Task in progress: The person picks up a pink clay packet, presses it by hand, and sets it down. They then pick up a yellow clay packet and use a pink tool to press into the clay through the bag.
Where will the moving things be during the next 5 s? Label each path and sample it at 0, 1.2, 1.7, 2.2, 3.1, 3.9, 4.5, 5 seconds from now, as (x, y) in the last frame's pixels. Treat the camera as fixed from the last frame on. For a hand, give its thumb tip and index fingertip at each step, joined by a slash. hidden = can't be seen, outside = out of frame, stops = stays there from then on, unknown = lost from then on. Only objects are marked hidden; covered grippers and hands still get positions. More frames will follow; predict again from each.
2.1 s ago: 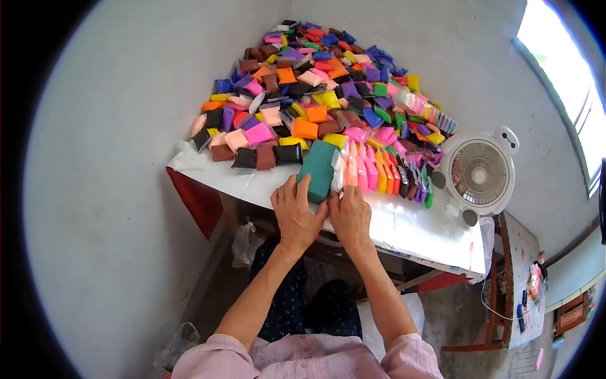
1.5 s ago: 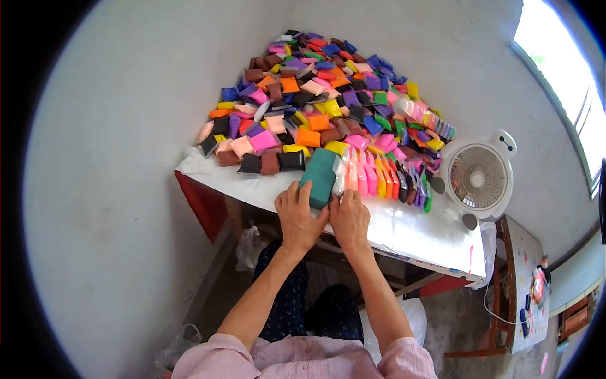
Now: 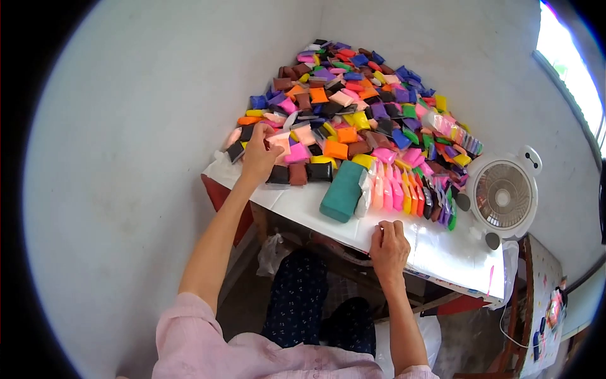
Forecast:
peach clay packet: (279, 143) (424, 235) (418, 238) (419, 239) (429, 234) (425, 241) stops
left hand: (282, 151)/(272, 131) (424, 225)/(426, 227) (420, 230)/(423, 228) (424, 230)/(425, 232) (423, 236)/(425, 236) (426, 232)/(426, 237) (424, 234)/(421, 241) (425, 237)/(420, 245)
right hand: (379, 229)/(382, 226) (425, 237)/(423, 240) (423, 240)/(421, 247) (426, 239)/(422, 248) (427, 239)/(423, 239) (430, 240)/(423, 241) (429, 239)/(425, 247) (428, 239)/(426, 247)

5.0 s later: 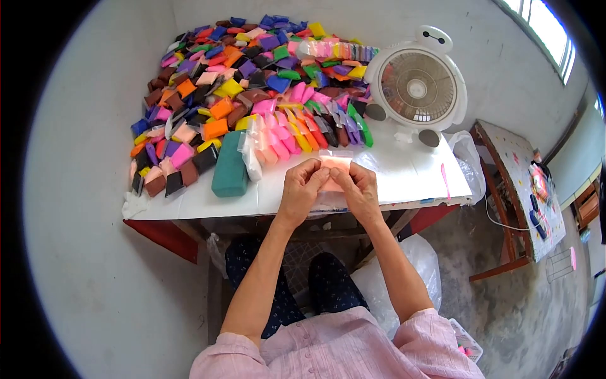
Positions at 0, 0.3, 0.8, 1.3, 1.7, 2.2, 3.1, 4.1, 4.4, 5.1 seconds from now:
peach clay packet: (334, 174) (334, 173) (330, 164) (332, 169) (334, 165) (333, 163) (330, 172) (334, 169) (334, 171) (324, 168)
left hand: (327, 169)/(325, 180) (326, 169)/(327, 177) (320, 162)/(327, 164) (327, 168)/(330, 169) (333, 167)/(334, 165) (328, 170)/(326, 160) (324, 169)/(325, 168) (317, 182)/(315, 178) (318, 181)/(313, 181) (315, 185)/(310, 187)
right hand: (332, 169)/(337, 179) (334, 169)/(333, 174) (327, 172)/(327, 175) (332, 164)/(336, 168) (338, 161)/(341, 159) (338, 158)/(344, 151) (336, 162)/(336, 159) (345, 153)/(337, 162) (353, 155)/(353, 153) (338, 183)/(343, 186)

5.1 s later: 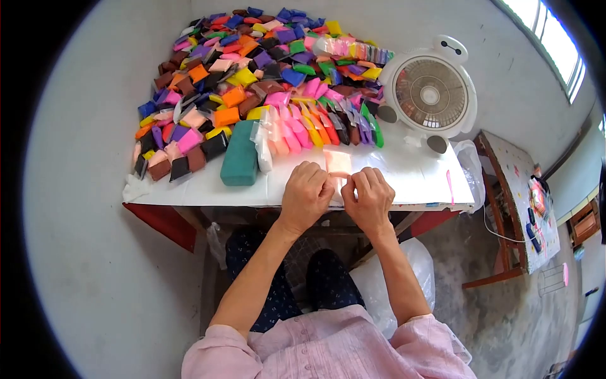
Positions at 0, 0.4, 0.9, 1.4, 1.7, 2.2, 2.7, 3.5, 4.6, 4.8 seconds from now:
peach clay packet: (338, 164) (335, 154) (322, 170) (321, 174) (321, 175) (319, 175) (311, 170) (281, 160) (272, 153) (273, 155)
left hand: (327, 181)/(323, 182) (331, 166)/(333, 162) (316, 156)/(322, 154) (314, 161)/(322, 160) (316, 162)/(321, 159) (313, 160)/(316, 163) (293, 160)/(298, 148) (253, 172)/(245, 159) (252, 178)/(250, 167) (252, 179)/(250, 169)
right hand: (350, 180)/(356, 183) (346, 177)/(350, 172) (335, 166)/(334, 155) (332, 168)/(331, 161) (332, 169)/(332, 163) (329, 168)/(330, 161) (312, 181)/(315, 163) (281, 174)/(289, 165) (277, 167)/(282, 159) (279, 166)/(283, 159)

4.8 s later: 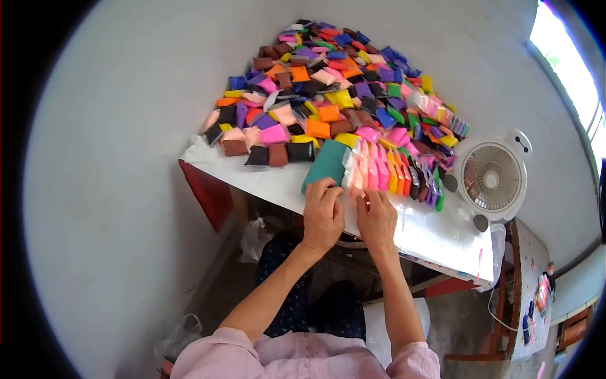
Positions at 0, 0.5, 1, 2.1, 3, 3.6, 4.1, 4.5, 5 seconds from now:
pink clay packet: (333, 73) (333, 73) (333, 73) (333, 73) (333, 73) hidden hidden hidden (374, 121)
peach clay packet: (324, 77) (324, 77) (324, 77) (324, 77) (324, 77) (310, 85) (297, 93) (286, 100) (289, 122)
left hand: (337, 201)/(340, 191) (270, 159)/(271, 156) (256, 134)/(256, 130) (304, 118)/(306, 115) (312, 122)/(317, 117) (340, 81)/(340, 74) (338, 81)/(336, 68) (311, 84)/(307, 80) (378, 131)/(371, 115)
right hand: (360, 197)/(365, 192) (373, 210)/(377, 205) (375, 205)/(378, 206) (373, 206)/(376, 207) (372, 206)/(377, 207) (371, 204)/(377, 205) (370, 203)/(376, 204) (370, 204)/(377, 206) (377, 201)/(381, 203)

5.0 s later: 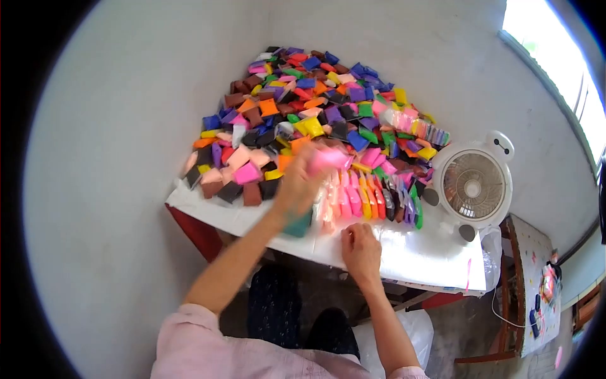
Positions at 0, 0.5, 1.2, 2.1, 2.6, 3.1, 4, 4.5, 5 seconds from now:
pink clay packet: (327, 159) (374, 226) (376, 240) (380, 244) (378, 235) (380, 238) (392, 245) stops
left hand: (334, 167)/(327, 151) (371, 231)/(373, 227) (371, 235)/(370, 237) (377, 243)/(379, 237) (373, 234)/(371, 233) (374, 236)/(374, 234) (380, 247)/(380, 242) stops
right hand: (348, 230)/(353, 231) (378, 231)/(382, 226) (372, 246)/(376, 236) (383, 244)/(386, 249) (380, 240)/(383, 243) (385, 241)/(385, 247) (394, 239)/(388, 236) (401, 238)/(390, 239) (389, 237)/(388, 241)

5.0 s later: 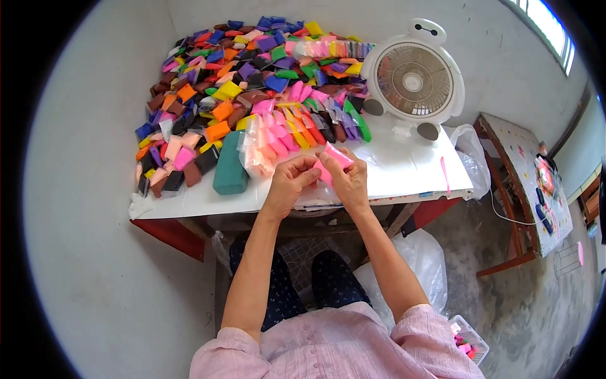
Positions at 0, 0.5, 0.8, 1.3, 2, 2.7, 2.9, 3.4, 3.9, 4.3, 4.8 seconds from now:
left hand: (318, 171)/(323, 164) (320, 171)/(324, 166) (310, 162)/(316, 160) (316, 168)/(317, 167) (318, 170)/(319, 167) (314, 165)/(316, 165) (314, 166)/(317, 166) (319, 166)/(320, 167) (318, 171)/(318, 169) (321, 172)/(319, 171) (314, 166)/(311, 167)
right hand: (322, 154)/(326, 160) (338, 149)/(326, 150) (334, 150)/(334, 139) (320, 161)/(329, 144) (323, 160)/(322, 162) (321, 155)/(325, 170) (315, 164)/(317, 166) (319, 163)/(319, 165) (323, 162)/(323, 163) (325, 158)/(326, 164) (317, 156)/(318, 161)

